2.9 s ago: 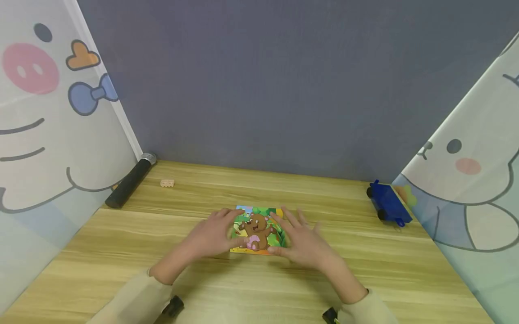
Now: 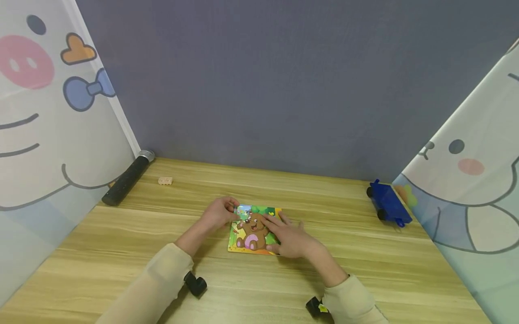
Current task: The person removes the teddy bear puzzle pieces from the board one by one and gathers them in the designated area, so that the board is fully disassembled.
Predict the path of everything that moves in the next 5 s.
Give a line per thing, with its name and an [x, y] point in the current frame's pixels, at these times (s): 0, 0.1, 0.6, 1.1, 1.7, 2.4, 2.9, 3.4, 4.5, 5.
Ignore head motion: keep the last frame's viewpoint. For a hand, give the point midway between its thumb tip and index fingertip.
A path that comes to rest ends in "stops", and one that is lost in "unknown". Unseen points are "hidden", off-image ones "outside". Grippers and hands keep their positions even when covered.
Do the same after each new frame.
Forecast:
blue sky and green corner puzzle piece: [244, 212] [244, 212] [243, 210] [233, 209] [218, 209] [200, 208] [185, 207] [174, 205] stops
left hand: [237, 216] [236, 215] [236, 211] [225, 207] [210, 208] [191, 206] [175, 205] [165, 203] [168, 201] [197, 206]

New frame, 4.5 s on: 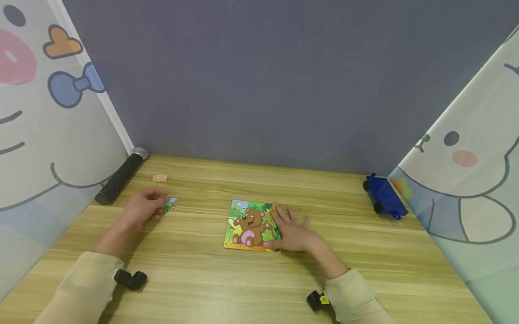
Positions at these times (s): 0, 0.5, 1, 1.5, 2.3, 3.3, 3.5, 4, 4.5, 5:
left hand: [163, 199] [193, 204] [213, 208] [232, 211] [247, 214] [246, 216] [247, 215] [246, 213] [244, 211] [241, 211]

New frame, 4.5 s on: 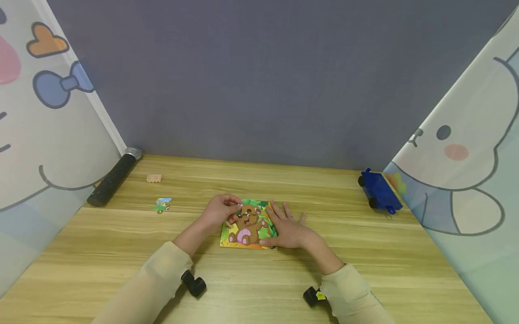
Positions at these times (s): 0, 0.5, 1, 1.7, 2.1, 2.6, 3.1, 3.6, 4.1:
puzzle piece with bear's forehead: [250, 206] [248, 207] [246, 207] [224, 203] [210, 201] [196, 201] [186, 201] stops
left hand: [239, 209] [237, 210] [236, 210] [210, 205] [197, 203] [183, 202] [172, 201] [169, 201] [167, 200]

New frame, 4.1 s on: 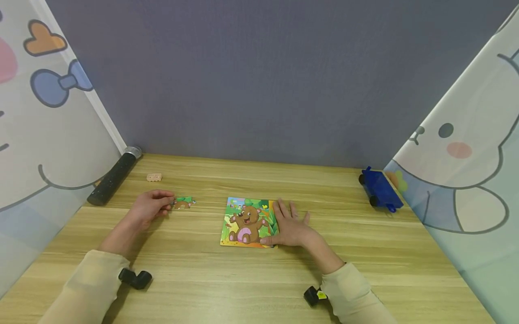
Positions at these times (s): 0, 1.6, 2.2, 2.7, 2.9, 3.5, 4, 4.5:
left hand: [168, 199] [221, 202] [245, 208] [257, 211] stops

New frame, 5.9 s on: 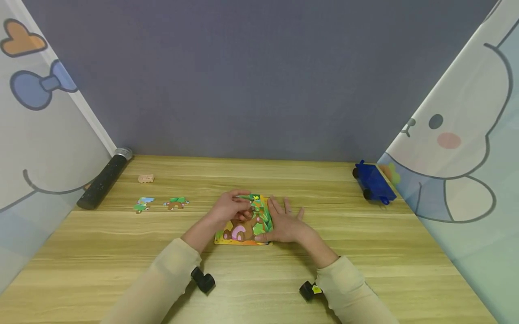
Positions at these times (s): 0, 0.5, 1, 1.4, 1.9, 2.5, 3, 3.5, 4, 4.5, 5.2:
green corner puzzle piece with yellow flower: [256, 201] [247, 198] [234, 198] [225, 200] [213, 200] [205, 202] stops
left hand: [249, 201] [238, 198] [225, 200] [215, 201] [203, 201] [194, 201] [191, 201] [194, 201] [209, 207] [222, 214] [223, 220]

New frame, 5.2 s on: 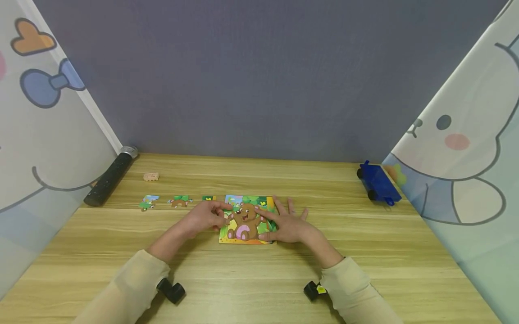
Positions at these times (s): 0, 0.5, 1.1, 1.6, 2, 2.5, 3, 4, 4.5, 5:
puzzle piece with bear's paw: [232, 216] [232, 216] [231, 215] [231, 215] [231, 215] [232, 215] [232, 214] [217, 213] [202, 214] [183, 216]
left hand: [227, 219] [227, 220] [226, 219] [226, 219] [226, 221] [228, 217] [226, 214] [209, 209] [194, 209] [174, 211]

